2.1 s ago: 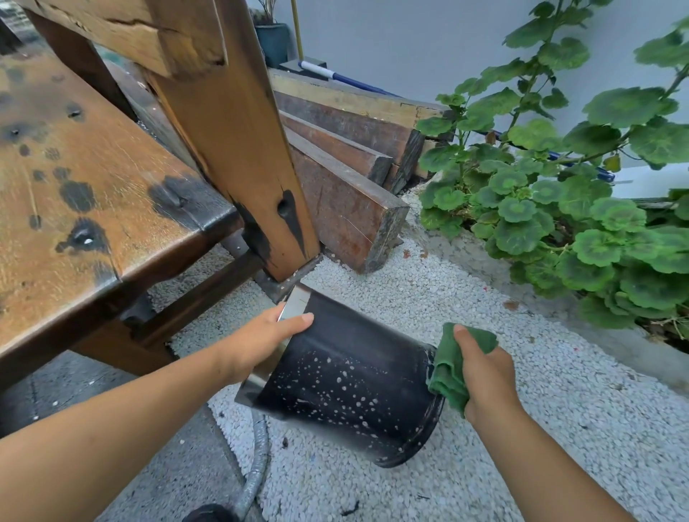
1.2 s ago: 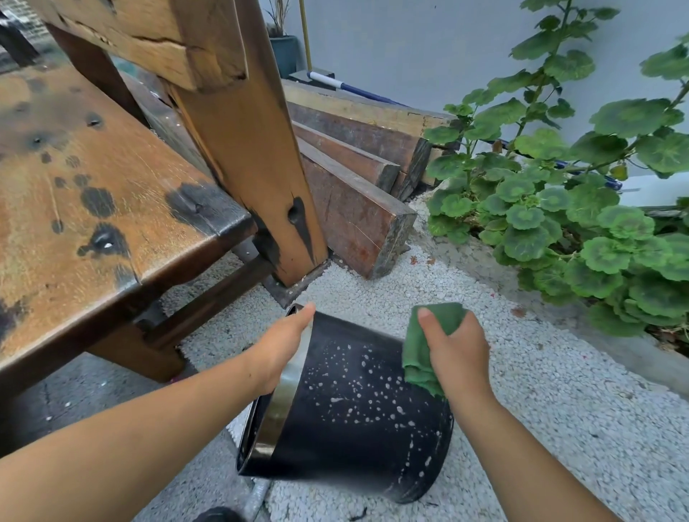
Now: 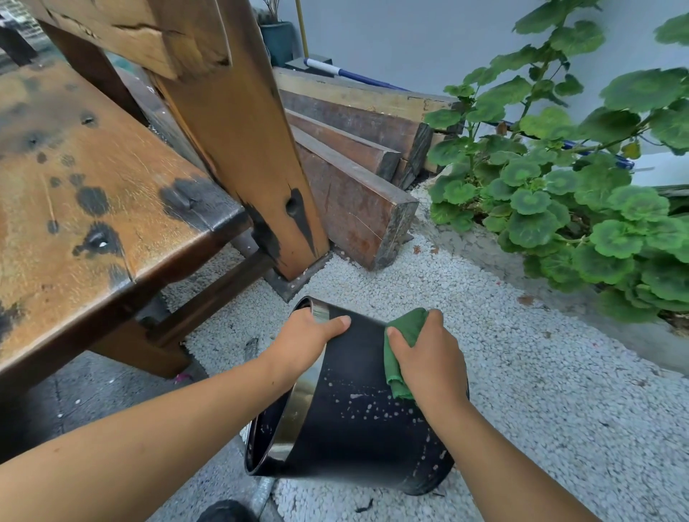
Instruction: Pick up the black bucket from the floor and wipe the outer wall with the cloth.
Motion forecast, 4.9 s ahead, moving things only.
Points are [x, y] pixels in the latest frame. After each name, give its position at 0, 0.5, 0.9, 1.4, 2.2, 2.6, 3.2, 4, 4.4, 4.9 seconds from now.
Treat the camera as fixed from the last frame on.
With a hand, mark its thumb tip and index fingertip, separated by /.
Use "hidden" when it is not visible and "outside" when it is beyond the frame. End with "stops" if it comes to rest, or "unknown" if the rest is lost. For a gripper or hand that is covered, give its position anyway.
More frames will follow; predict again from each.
black bucket with silver rim: [353, 400] [348, 402] [347, 388] [350, 411] [353, 425] [349, 416] [338, 414] [323, 387] [338, 389] [336, 386]
green cloth: [403, 350] [421, 358] [459, 368] [447, 369] [347, 354] [368, 359] [398, 371] [372, 355] [325, 364] [371, 364]
left hand: [349, 317]/[346, 329] [324, 322]/[334, 337] [314, 329]/[308, 322] [312, 332]/[326, 339] [343, 310]/[362, 336] [339, 343]/[343, 342] [308, 344]/[309, 347] [302, 327]/[311, 328] [314, 308]/[336, 331] [301, 310]/[294, 317]
right hand: [394, 322]/[420, 327] [414, 333]/[439, 338] [452, 330]/[449, 342] [435, 335]/[435, 345] [338, 324]/[360, 333] [356, 333]/[384, 335] [393, 346]/[416, 350] [362, 324]/[385, 328] [313, 342]/[342, 337] [359, 342]/[385, 340]

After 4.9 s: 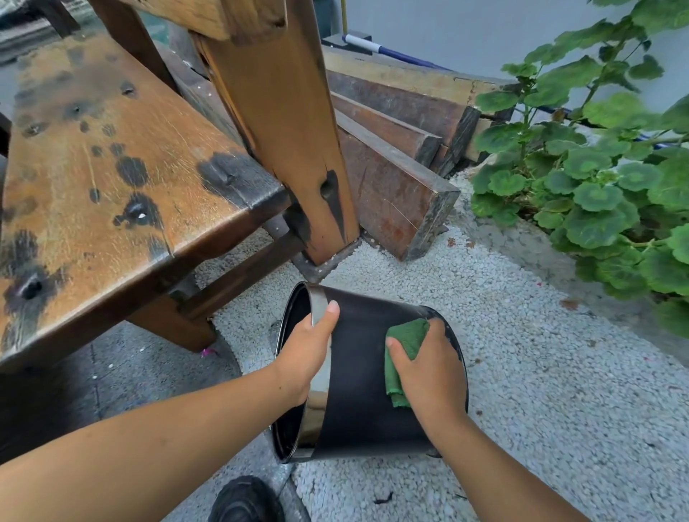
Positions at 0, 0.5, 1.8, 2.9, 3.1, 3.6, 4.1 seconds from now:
black bucket with silver rim: [366, 377] [352, 374] [351, 369] [352, 367] [351, 373] [349, 360] [368, 346]
green cloth: [404, 358] [415, 360] [418, 324] [421, 425] [424, 422] [430, 353] [450, 323]
left hand: [335, 297]/[324, 303] [319, 313]/[325, 323] [317, 311]/[326, 318] [323, 311]/[321, 334] [285, 398]/[306, 383] [309, 317]/[319, 313] [355, 278]/[348, 269]
right hand: [392, 334]/[420, 335] [406, 336]/[431, 337] [408, 329]/[409, 306] [410, 447]/[410, 413] [416, 443]/[413, 408] [423, 358]/[421, 336] [439, 314]/[431, 305]

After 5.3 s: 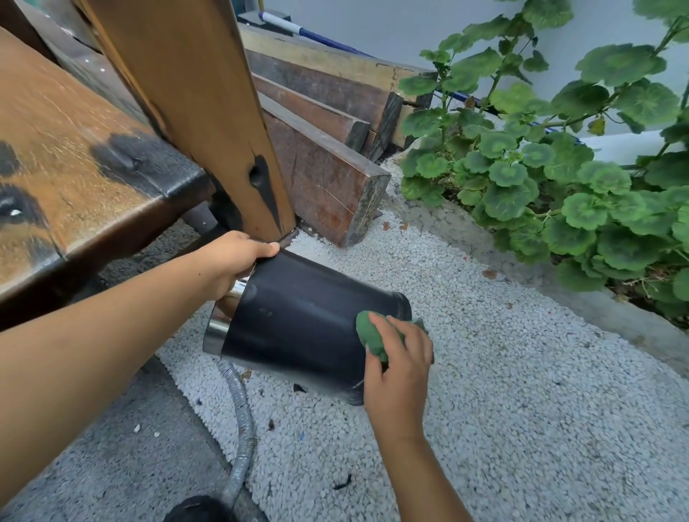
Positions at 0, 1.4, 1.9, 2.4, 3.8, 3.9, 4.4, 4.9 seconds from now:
black bucket with silver rim: [308, 323] [321, 345] [321, 343] [325, 350] [313, 355] [315, 355] [317, 351] [325, 321]
green cloth: [377, 334] [399, 314] [396, 354] [398, 369] [394, 354] [391, 364] [408, 334] [400, 278]
left hand: [280, 248]/[277, 257] [308, 258]/[293, 255] [303, 263]/[293, 264] [304, 344]/[308, 330] [289, 290]/[300, 283] [288, 289]/[299, 285] [290, 249]/[287, 257] [309, 252]/[291, 252]
right hand: [374, 353]/[372, 317] [400, 327]/[395, 299] [390, 376]/[392, 337] [394, 391]/[397, 351] [393, 366]/[390, 331] [389, 378]/[390, 340] [403, 342]/[402, 309] [399, 282]/[387, 272]

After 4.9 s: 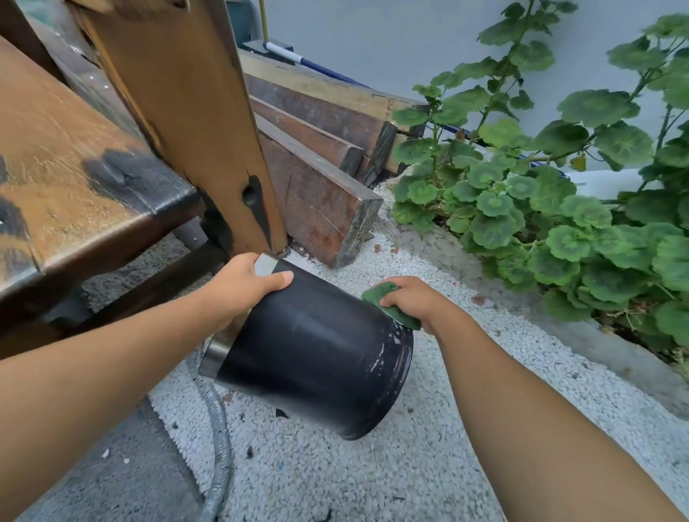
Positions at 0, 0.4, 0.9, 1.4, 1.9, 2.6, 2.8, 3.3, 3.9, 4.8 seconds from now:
black bucket with silver rim: [310, 344] [309, 343] [303, 342] [306, 341] [309, 339] [321, 345] [343, 350] [357, 358] [379, 367] [348, 298]
green cloth: [389, 302] [388, 303] [387, 319] [382, 352] [376, 378] [388, 359] [362, 268] [390, 313] [451, 358] [414, 284]
left hand: [296, 273]/[279, 272] [297, 263]/[281, 265] [299, 260]/[277, 259] [300, 258]/[275, 259] [297, 257]/[280, 262] [314, 294]/[318, 277] [338, 337]/[348, 318] [347, 402]/[315, 405] [331, 407]/[291, 376] [318, 326]/[296, 305]
right hand: [387, 306]/[375, 295] [390, 308]/[379, 286] [387, 330]/[385, 298] [383, 374]/[381, 331] [379, 408]/[370, 361] [397, 377]/[390, 340] [378, 285]/[356, 248] [395, 326]/[384, 330] [437, 410]/[445, 372] [399, 322]/[402, 298]

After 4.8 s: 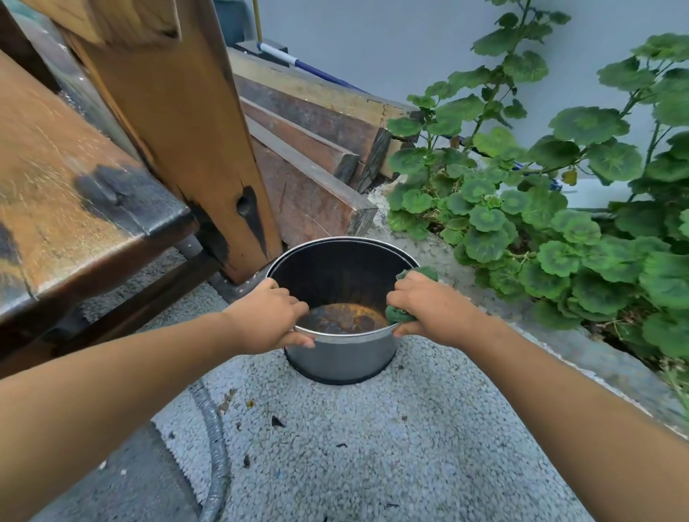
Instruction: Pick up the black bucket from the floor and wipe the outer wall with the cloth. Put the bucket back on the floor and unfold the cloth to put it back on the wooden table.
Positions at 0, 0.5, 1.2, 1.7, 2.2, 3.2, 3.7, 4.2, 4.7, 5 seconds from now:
green cloth: [407, 298] [394, 309] hidden hidden hidden hidden hidden hidden hidden hidden
left hand: [312, 340]/[290, 318] [297, 341]/[305, 300] unknown
right hand: [392, 336]/[396, 311] [416, 309]/[397, 304] unknown

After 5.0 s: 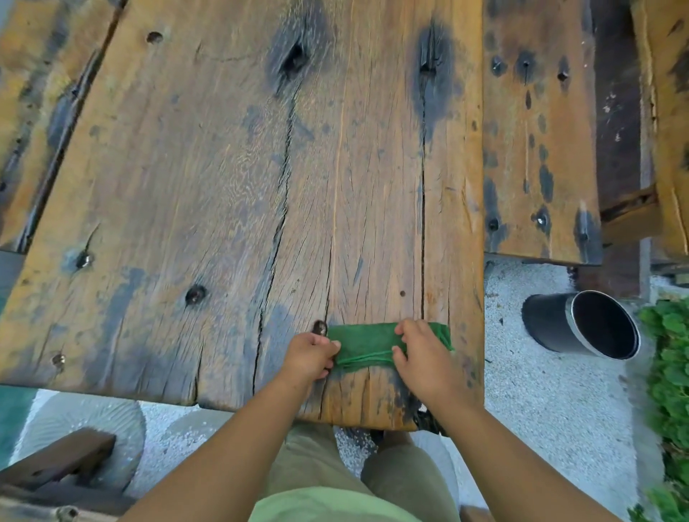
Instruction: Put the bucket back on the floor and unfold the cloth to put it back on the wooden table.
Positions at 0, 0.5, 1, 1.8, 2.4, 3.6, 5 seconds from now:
green cloth: [383, 344] [387, 345] [391, 343] [389, 332] [387, 319] stops
left hand: [336, 346]/[331, 349] [332, 347]/[326, 346] [341, 339]/[334, 330] [333, 299]/[339, 297] [326, 288]/[325, 278] [329, 336]/[331, 337] [339, 287]/[339, 287]
right hand: [396, 345]/[395, 329] [365, 360]/[369, 340] [355, 364]/[363, 336] [424, 302]/[429, 306] [444, 292]/[453, 287] [350, 337]/[346, 329] [435, 307]/[428, 304]

